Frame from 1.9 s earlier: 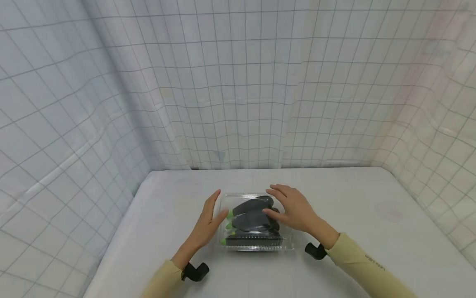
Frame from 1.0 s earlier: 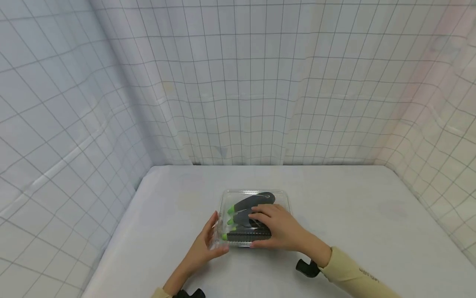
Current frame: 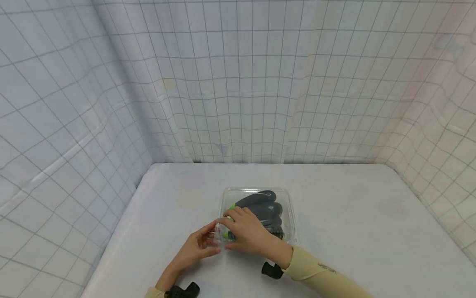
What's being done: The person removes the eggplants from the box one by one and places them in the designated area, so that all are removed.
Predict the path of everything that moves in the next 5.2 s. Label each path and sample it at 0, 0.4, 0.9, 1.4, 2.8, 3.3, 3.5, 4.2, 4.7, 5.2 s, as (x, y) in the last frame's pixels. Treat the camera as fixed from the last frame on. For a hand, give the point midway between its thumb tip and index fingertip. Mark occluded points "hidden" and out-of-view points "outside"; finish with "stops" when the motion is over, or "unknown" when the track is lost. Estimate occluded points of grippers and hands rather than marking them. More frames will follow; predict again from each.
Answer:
right hand: (213, 234) (212, 233) (212, 231) (211, 231) (208, 233) (211, 232) (211, 230) (216, 235) (249, 233) (281, 239)

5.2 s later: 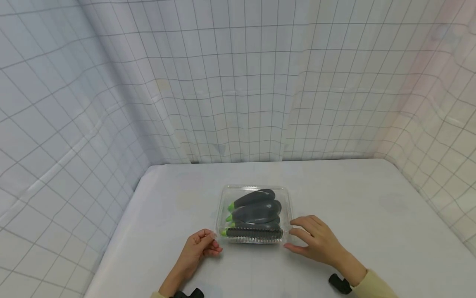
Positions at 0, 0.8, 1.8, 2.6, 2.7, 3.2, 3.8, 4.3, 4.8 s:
left hand: (209, 236) (210, 238) (235, 243) (247, 244) (247, 244) (248, 243) (247, 238) stops
right hand: (280, 239) (283, 242) (273, 235) (276, 234) (276, 234) (274, 230) (276, 226) (275, 222) (273, 204)

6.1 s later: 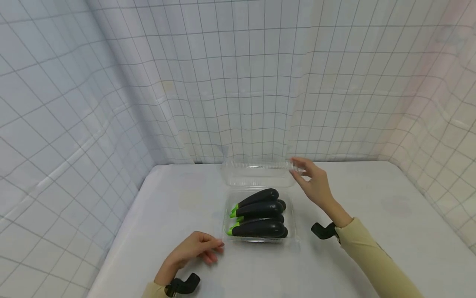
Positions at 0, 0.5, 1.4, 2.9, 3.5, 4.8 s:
left hand: (216, 242) (215, 190) (218, 195) stops
right hand: (284, 166) (286, 162) (279, 173) (278, 174) (260, 193) (259, 201)

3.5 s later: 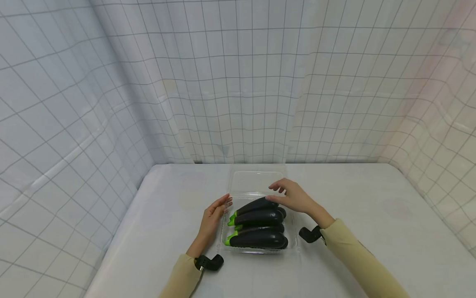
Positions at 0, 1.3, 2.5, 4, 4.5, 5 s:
dark eggplant with green stem: (257, 204) (258, 204) (304, 181) (313, 202) stops
right hand: (261, 194) (260, 202) (305, 188) (311, 208) stops

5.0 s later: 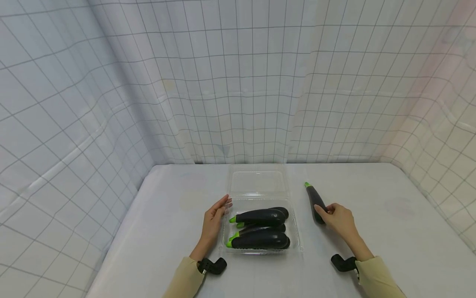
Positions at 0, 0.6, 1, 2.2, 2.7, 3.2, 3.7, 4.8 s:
right hand: (313, 210) (313, 208) (313, 207) (282, 194) (259, 212) (257, 217) (258, 217) (259, 213)

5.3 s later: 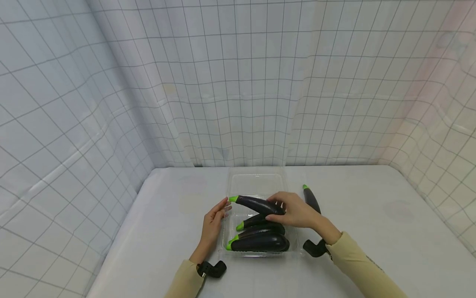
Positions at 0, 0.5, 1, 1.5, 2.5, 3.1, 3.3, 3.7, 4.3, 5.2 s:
dark eggplant with green stem: (259, 204) (266, 198) (279, 186) (297, 176) (320, 178) (324, 189) (324, 192) (324, 194) (324, 199) (321, 203)
right hand: (259, 211) (266, 205) (278, 195) (295, 184) (317, 185) (321, 194) (321, 197) (321, 200) (321, 206) (321, 206)

